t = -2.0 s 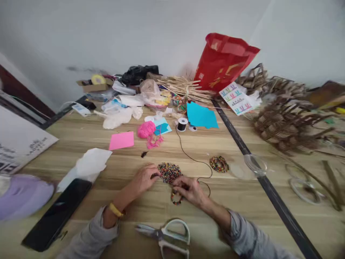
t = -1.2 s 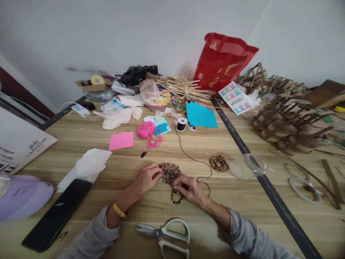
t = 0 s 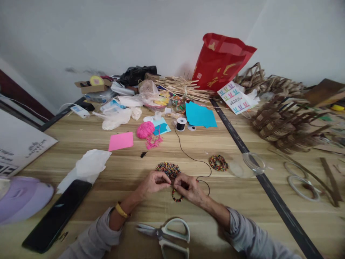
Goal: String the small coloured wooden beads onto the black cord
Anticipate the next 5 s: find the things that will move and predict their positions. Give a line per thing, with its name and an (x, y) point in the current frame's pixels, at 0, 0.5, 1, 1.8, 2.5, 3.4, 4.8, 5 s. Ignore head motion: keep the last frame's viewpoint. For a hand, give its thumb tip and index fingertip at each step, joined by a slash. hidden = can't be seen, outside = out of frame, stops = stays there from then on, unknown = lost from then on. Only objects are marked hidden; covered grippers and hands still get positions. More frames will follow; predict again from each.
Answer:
left hand: (171, 188)/(170, 185) (172, 188)/(171, 185) (171, 188)/(171, 187) (172, 188)/(171, 189) (173, 187)/(172, 188) (170, 181)/(168, 184) (157, 174)/(158, 176) (154, 175)/(158, 178)

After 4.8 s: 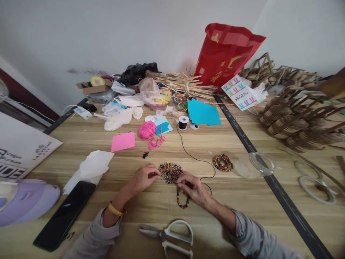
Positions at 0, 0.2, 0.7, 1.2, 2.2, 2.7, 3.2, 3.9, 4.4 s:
left hand: (159, 176)/(161, 178) (156, 176)/(160, 179) (161, 175)/(163, 177) (161, 174)/(163, 177) (174, 186)/(174, 185) (174, 186)/(174, 185) (174, 187)/(174, 186) (177, 190)/(175, 187) (178, 189)/(176, 190)
right hand: (178, 185)/(177, 186) (178, 184)/(177, 186) (177, 185)/(178, 188) (178, 183)/(179, 186) (177, 189)/(180, 191) (178, 189)/(179, 191) (177, 189)/(179, 191) (176, 190)/(178, 191) (176, 193)/(178, 191)

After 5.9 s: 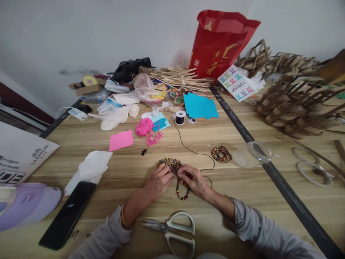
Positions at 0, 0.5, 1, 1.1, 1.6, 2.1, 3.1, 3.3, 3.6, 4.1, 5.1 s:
left hand: (173, 178)/(174, 179) (173, 177)/(174, 178) (174, 178)/(173, 177) (174, 178)/(174, 177) (174, 180)/(174, 179) (174, 180)/(175, 179) (174, 181)/(176, 181) (175, 181)/(176, 181) (175, 183)/(176, 182) (176, 184)/(175, 183) (175, 180)/(173, 182)
right hand: (178, 175)/(178, 178) (178, 176)/(178, 177) (177, 178)/(177, 180) (177, 178)/(177, 180) (177, 179)/(177, 181) (177, 179)/(177, 182) (175, 183)/(177, 183) stops

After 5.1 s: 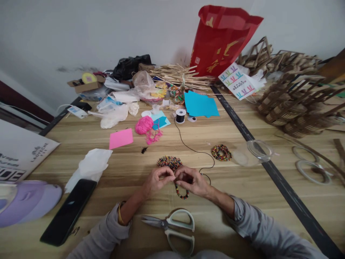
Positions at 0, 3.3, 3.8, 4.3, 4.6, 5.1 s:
right hand: (177, 183)/(176, 180) (176, 183)/(178, 182) (177, 184)/(177, 184) (179, 182)/(181, 183) (177, 181)/(178, 183) (196, 172)/(194, 173)

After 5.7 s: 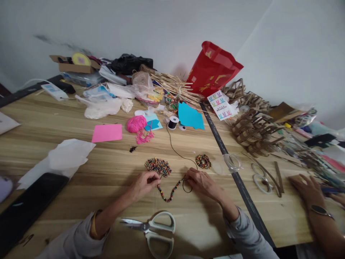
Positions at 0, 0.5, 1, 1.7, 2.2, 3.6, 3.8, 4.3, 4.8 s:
strand of multicoloured wooden beads: (169, 197) (167, 196) (166, 190) (154, 197) (152, 197) (160, 190) (162, 186) (162, 192) (163, 192)
left hand: (161, 181)/(160, 185) (158, 182)/(157, 185) (157, 181)/(156, 185) (172, 185)/(166, 185) (169, 184)/(163, 184) (156, 173)/(152, 176) (153, 172)/(149, 175) (162, 178)/(156, 181) (172, 183)/(166, 185)
right hand: (190, 180)/(188, 181) (185, 181)/(182, 181) (185, 174)/(183, 178) (168, 184)/(168, 184) (169, 186)/(166, 182) (175, 183)/(173, 186) (178, 182)/(176, 185) (174, 182)/(171, 184) (173, 182)/(170, 184)

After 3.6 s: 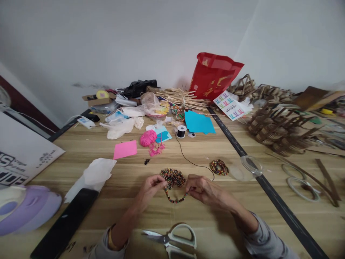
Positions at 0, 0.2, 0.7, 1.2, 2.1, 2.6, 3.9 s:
left hand: (169, 183)/(166, 186) (166, 181)/(163, 185) (174, 187)/(170, 190) (185, 192)/(180, 195) (184, 194)/(178, 201) (182, 188)/(178, 195) (179, 189)/(173, 190)
right hand: (188, 191)/(187, 195) (191, 190)/(189, 193) (187, 191)/(184, 193) (187, 191)/(183, 193) (182, 189)/(181, 192) (182, 183)/(180, 179) (179, 194)/(176, 197)

